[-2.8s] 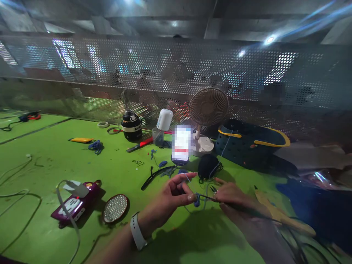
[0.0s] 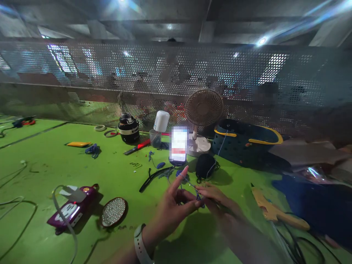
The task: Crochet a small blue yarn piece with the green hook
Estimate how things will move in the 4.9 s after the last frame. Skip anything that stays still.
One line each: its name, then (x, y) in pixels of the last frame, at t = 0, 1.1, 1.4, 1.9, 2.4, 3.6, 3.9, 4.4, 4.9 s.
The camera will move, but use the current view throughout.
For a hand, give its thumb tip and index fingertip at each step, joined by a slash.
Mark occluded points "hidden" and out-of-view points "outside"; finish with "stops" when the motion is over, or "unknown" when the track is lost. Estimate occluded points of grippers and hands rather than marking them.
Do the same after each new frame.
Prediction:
green crochet hook: (217, 203) (218, 198) (216, 198) (203, 186) stops
small blue crochet piece: (200, 200) (196, 202) (192, 202) (189, 199) (189, 195) (190, 197) (192, 199) stops
left hand: (203, 205)/(186, 169) (197, 194)/(199, 185) (193, 193)/(197, 188) (187, 192)/(193, 186) (184, 186)/(185, 181) (187, 189)/(190, 185) (189, 193)/(193, 189) (188, 190)/(191, 188) (190, 194)/(194, 190)
right hand: (203, 200)/(199, 196) (198, 196)/(197, 194) (196, 197)/(195, 196) (190, 202)/(190, 206) (193, 202)/(191, 203) (193, 204)/(189, 200) (193, 204)/(192, 203) stops

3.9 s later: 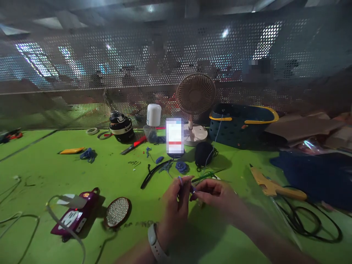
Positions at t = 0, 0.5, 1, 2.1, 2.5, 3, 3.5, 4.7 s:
green crochet hook: (202, 176) (202, 176) (202, 176) (217, 187) (219, 189) (212, 191) (200, 186) (223, 189)
small blue crochet piece: (192, 189) (192, 189) (193, 189) (199, 192) (199, 188) (199, 192) (192, 189) (201, 187)
left hand: (189, 184)/(192, 179) (188, 181)/(190, 178) (190, 185)/(194, 179) (195, 187)/(190, 169) (199, 190)/(185, 161) (200, 194)/(189, 162) (191, 180)/(190, 162) (195, 191)/(188, 164)
right hand: (194, 194)/(193, 193) (195, 195)/(194, 192) (193, 194)/(195, 194) (201, 188)/(200, 178) (202, 187)/(200, 183) (204, 194)/(201, 187) (204, 199)/(199, 192) (205, 184)/(204, 179)

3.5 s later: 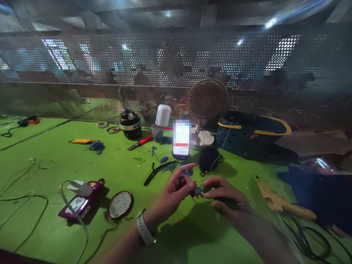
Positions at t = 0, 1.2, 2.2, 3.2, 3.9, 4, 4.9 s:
green crochet hook: (208, 189) (231, 195) (230, 194) (237, 194) (236, 199) (236, 200) (213, 193)
small blue crochet piece: (197, 191) (206, 190) (205, 189) (202, 191) (199, 189) (199, 188) (201, 194)
left hand: (197, 183)/(196, 165) (201, 194)/(195, 167) (199, 189)/(195, 168) (197, 186)/(194, 166) (197, 184)/(193, 169) (197, 185)/(192, 170) (202, 189)/(196, 172)
right hand: (209, 203)/(204, 196) (211, 188)/(210, 183) (211, 188)/(211, 183) (217, 189)/(210, 188) (212, 189)/(203, 186) (212, 190)/(203, 186) (210, 201)/(200, 194)

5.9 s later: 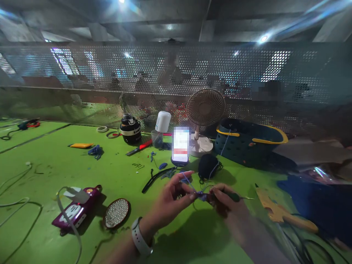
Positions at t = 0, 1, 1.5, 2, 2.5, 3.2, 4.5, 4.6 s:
green crochet hook: (229, 196) (219, 206) (218, 210) (217, 211) (210, 203) (218, 208) (232, 197) (232, 197)
small blue crochet piece: (201, 197) (199, 200) (200, 200) (202, 206) (200, 202) (194, 201) stops
left hand: (198, 197)/(193, 174) (203, 198)/(189, 170) (201, 195)/(186, 168) (203, 203)/(196, 175) (201, 203)/(196, 178) (194, 197)/(193, 174) (197, 197)/(193, 174) (197, 197)/(194, 174)
right hand: (213, 191)/(214, 193) (206, 205)/(202, 201) (206, 205)/(201, 199) (207, 215)/(201, 204) (205, 210)/(199, 199) (210, 213)/(204, 206) (218, 189)/(218, 194) (218, 188)/(218, 193)

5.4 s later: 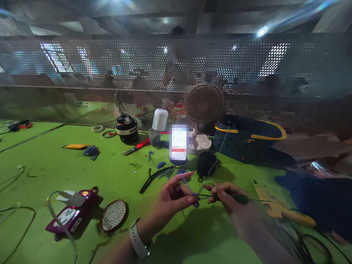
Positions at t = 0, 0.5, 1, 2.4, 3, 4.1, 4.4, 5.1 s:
green crochet hook: (232, 197) (232, 197) (231, 196) (234, 199) (233, 199) (223, 208) (221, 205) (212, 206)
left hand: (198, 200)/(193, 174) (198, 201)/(192, 174) (197, 198)/(191, 173) (197, 196)/(193, 189) (197, 196)/(194, 191) (201, 198)/(197, 182) (201, 199)/(193, 176) (197, 203)/(197, 180)
right hand: (217, 190)/(215, 195) (214, 189)/(214, 194) (215, 188)/(214, 192) (216, 190)/(214, 194) (215, 189)/(213, 194) (206, 202)/(203, 194) (206, 202)/(203, 198) (206, 215)/(202, 205)

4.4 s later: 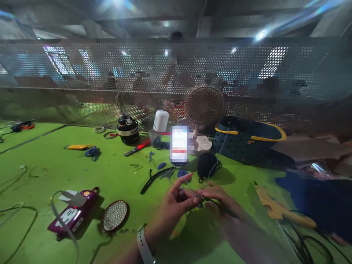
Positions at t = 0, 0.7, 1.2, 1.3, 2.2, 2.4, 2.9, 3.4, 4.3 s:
green crochet hook: (221, 205) (212, 206) (223, 203) (227, 200) (209, 192) (203, 187) (203, 187) (203, 187) (223, 201)
small blue crochet piece: (200, 203) (197, 205) (189, 204) (190, 205) (196, 200) (192, 197) (194, 195) (194, 195) (203, 196)
left hand: (201, 199)/(193, 177) (198, 203)/(198, 180) (192, 200)/(196, 179) (194, 200)/(197, 180) (195, 197)/(200, 189) (189, 191)/(192, 183) (187, 187)/(189, 182) (187, 187)/(189, 182) (200, 201)/(197, 180)
right hand: (206, 202)/(204, 199) (207, 215)/(203, 205) (218, 207)/(214, 203) (216, 198)/(214, 197) (198, 197)/(197, 200) (195, 199)/(195, 202) (201, 193)/(198, 198) (198, 195)/(194, 197) (205, 195)/(203, 192)

